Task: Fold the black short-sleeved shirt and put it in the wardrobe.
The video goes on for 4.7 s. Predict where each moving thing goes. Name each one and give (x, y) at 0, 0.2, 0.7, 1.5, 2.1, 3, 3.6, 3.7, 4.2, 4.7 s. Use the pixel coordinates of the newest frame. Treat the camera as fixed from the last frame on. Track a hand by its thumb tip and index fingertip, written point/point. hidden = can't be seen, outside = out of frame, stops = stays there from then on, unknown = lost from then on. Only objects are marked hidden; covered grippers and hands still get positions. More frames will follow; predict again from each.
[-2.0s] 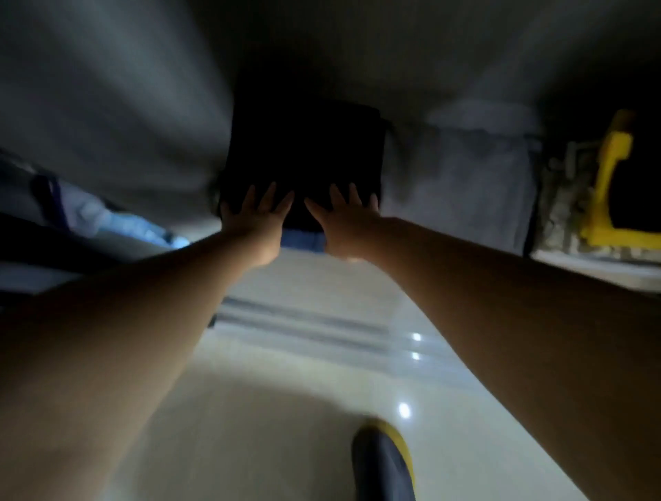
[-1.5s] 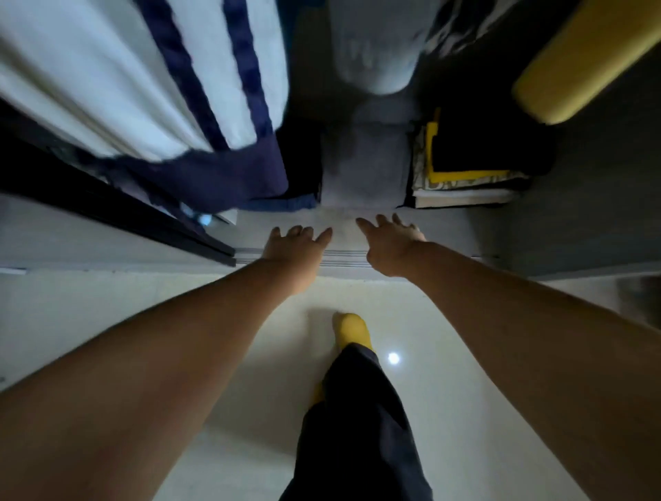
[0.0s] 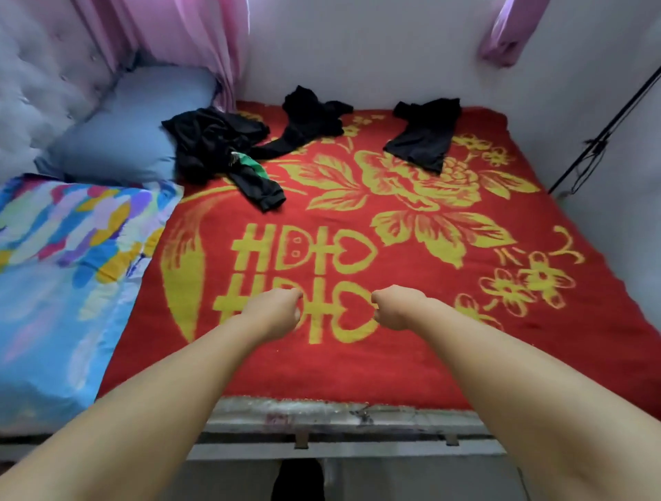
black short-sleeved shirt: (427, 132) (427, 132) (427, 132) (427, 132) (438, 158) (382, 86) (412, 60) (416, 74) outside (413, 38)
left hand: (295, 302)/(298, 293) (313, 254)/(316, 250) (393, 238)/(391, 235) (413, 215)/(409, 205) (414, 212)/(407, 200) (334, 216)/(336, 216) (341, 45)/(359, 35) outside (348, 152)/(338, 162) outside
right hand: (375, 308)/(375, 302) (373, 258)/(373, 258) (425, 238)/(424, 238) (434, 176)/(438, 160) (423, 204)/(420, 205) (364, 191)/(357, 199) (446, 23)/(434, 43) (412, 24)/(406, 15) outside (421, 36)/(417, 31)

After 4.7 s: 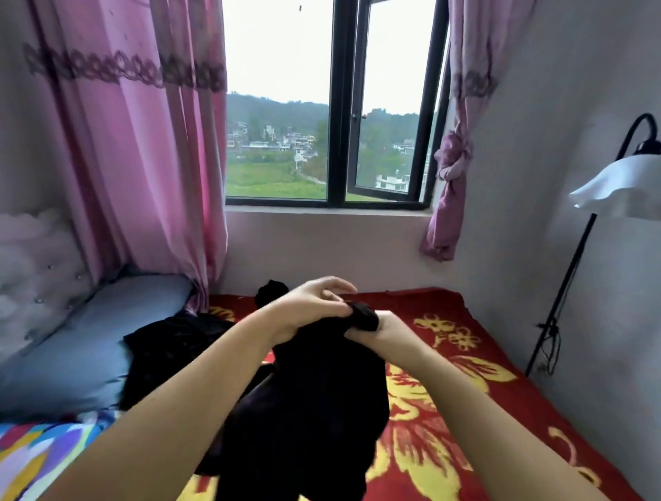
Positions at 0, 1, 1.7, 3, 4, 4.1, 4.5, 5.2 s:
black short-sleeved shirt: (315, 403) (367, 443) (355, 426) (358, 413) (346, 396) (338, 388) (309, 374) (334, 361)
left hand: (354, 315)/(358, 301) (322, 356)/(338, 365) (333, 372)/(341, 332) (277, 334)/(266, 334) (358, 283)/(353, 239) (349, 267)/(354, 262) (336, 234)/(339, 232) (293, 227)/(280, 227)
right hand: (342, 334)/(340, 327) (370, 360)/(364, 381) (404, 272)/(380, 271) (455, 303)/(438, 303) (361, 274)/(335, 260) (365, 271)/(342, 247) (363, 368)/(357, 369) (446, 368)/(452, 374)

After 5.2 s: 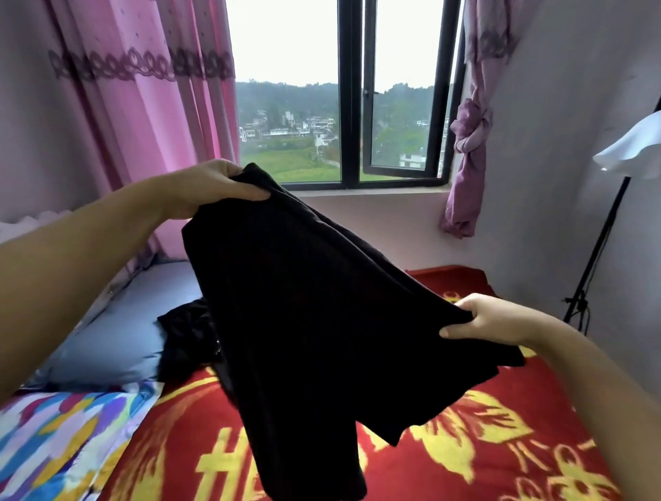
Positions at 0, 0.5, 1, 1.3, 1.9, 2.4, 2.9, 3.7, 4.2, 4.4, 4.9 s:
black short-sleeved shirt: (320, 325) (331, 306) (348, 307) (358, 451) (356, 471) (353, 430) (355, 438) (356, 489) (356, 482) stops
left hand: (274, 201)/(270, 205) (296, 205)/(291, 213) (316, 281)/(318, 275) outside outside (344, 417)/(339, 415) outside/(337, 480) outside outside/(341, 484) (328, 499)/(319, 477) outside
right hand: (439, 335)/(445, 340) (452, 295)/(449, 290) (466, 291)/(463, 294) (489, 451)/(479, 450) outside/(354, 479) (391, 440)/(392, 426) (372, 499)/(376, 475) outside outside/(365, 483) (397, 491)/(399, 472) outside

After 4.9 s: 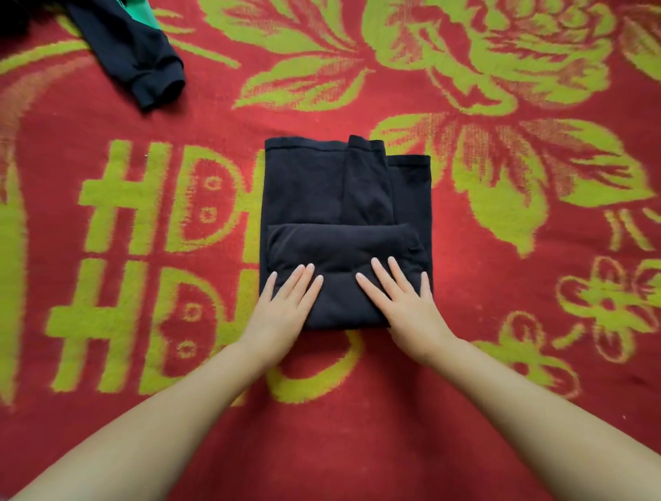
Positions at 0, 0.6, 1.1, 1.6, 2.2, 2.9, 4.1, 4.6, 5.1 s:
black short-sleeved shirt: (347, 238) (337, 238) (336, 235) (330, 226) (115, 365) hidden outside outside outside
left hand: (286, 312)/(311, 276) (296, 196)/(289, 168) (276, 239)/(253, 206) (285, 268)/(309, 222) (29, 443)/(65, 330) unknown
right hand: (395, 326)/(363, 274) (374, 186)/(370, 168) (404, 233)/(407, 198) (368, 256)/(344, 217) (226, 312)/(141, 288) unknown

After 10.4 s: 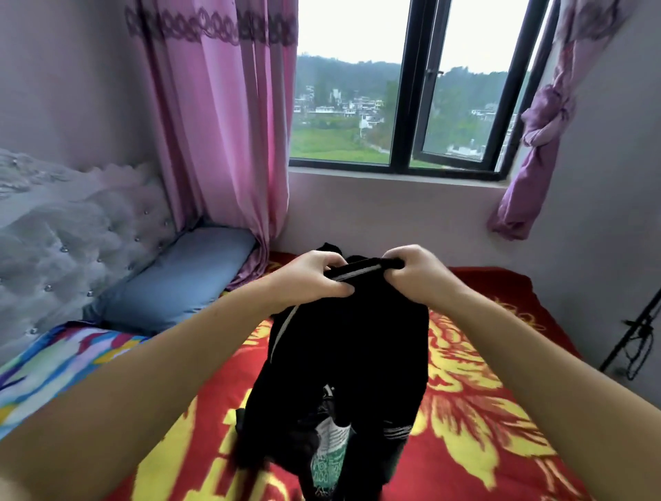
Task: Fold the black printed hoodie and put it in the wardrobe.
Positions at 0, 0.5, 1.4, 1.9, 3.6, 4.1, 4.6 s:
black hoodie with green print: (341, 372) (359, 331) (361, 322) (336, 341) (299, 299) (324, 275) (294, 290)
left hand: (350, 290)/(352, 284) (280, 226)/(283, 236) (217, 156)/(238, 179) (294, 217)/(298, 227) (347, 169)/(336, 171) unknown
right hand: (386, 271)/(375, 275) (408, 204)/(417, 229) (520, 173)/(476, 175) (389, 207)/(388, 231) (338, 343)/(330, 350) (404, 348)/(414, 359) (438, 353)/(434, 358)

